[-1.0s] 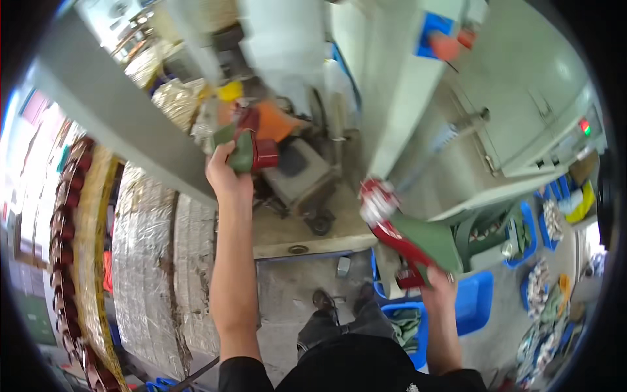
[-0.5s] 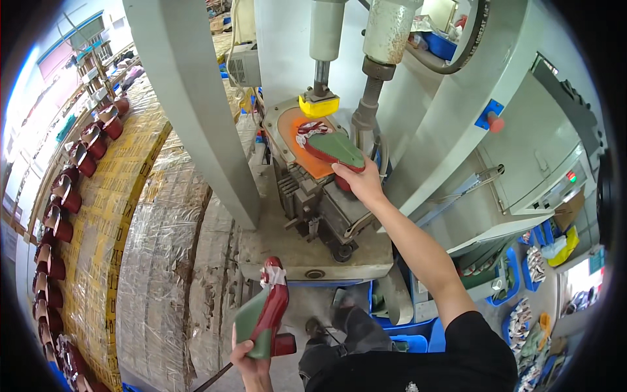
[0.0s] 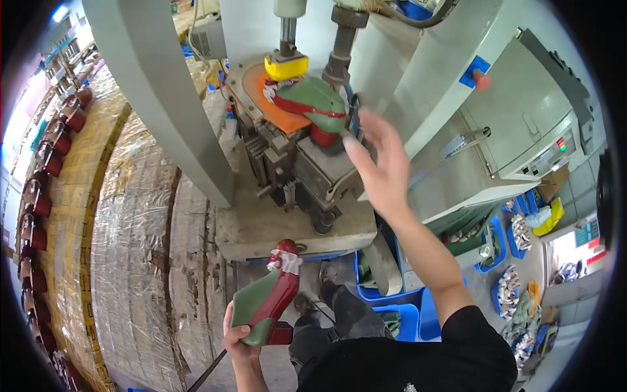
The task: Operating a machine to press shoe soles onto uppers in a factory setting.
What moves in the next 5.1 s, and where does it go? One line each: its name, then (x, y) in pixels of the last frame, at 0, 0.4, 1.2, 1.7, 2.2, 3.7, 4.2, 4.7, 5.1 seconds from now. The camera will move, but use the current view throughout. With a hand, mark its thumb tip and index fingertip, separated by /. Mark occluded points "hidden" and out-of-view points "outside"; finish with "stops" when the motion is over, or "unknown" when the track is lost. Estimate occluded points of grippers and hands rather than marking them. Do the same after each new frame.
red heeled shoe on green last: (268, 299) (333, 325) (344, 333) (333, 339) (344, 353) hidden hidden hidden hidden
red heeled shoe on green last: (310, 104) (310, 104) (310, 104) (310, 104) (310, 104) (310, 104) (310, 104) (304, 108) (232, 282)
red heeled shoe on green last: hidden (453, 236) (453, 236) (453, 236) (453, 236) hidden (431, 238) (423, 259) (283, 122)
left hand: (247, 328)/(248, 295) (317, 316)/(324, 317) (340, 323)/(345, 328) (327, 330)/(334, 335) (347, 341)/(349, 349) unknown
right hand: (342, 156)/(356, 125) (350, 327)/(347, 320) (361, 334)/(359, 337) (345, 338)/(350, 337) (354, 360)/(358, 357) (416, 252)/(422, 239) (442, 231)/(446, 231) (455, 271)/(451, 250) (289, 130)/(293, 108)

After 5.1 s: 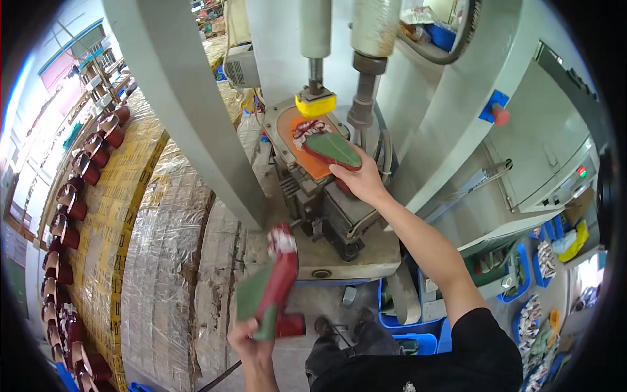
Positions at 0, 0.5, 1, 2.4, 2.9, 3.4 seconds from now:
red heeled shoe on green last: (272, 292) (282, 321) (347, 355) (348, 355) (352, 368) (383, 382)
red heeled shoe on green last: (328, 151) (340, 141) (323, 121) hidden hidden hidden
left hand: (254, 320)/(253, 287) (261, 345)/(268, 313) (345, 360)/(347, 351) (344, 349)/(350, 354) (352, 360)/(352, 368) (376, 369)/(372, 376)
right hand: (336, 163)/(341, 143) (351, 175)/(366, 148) (364, 350)/(359, 354) (359, 355)/(365, 359) (357, 377)/(358, 376) (385, 391)/(381, 388)

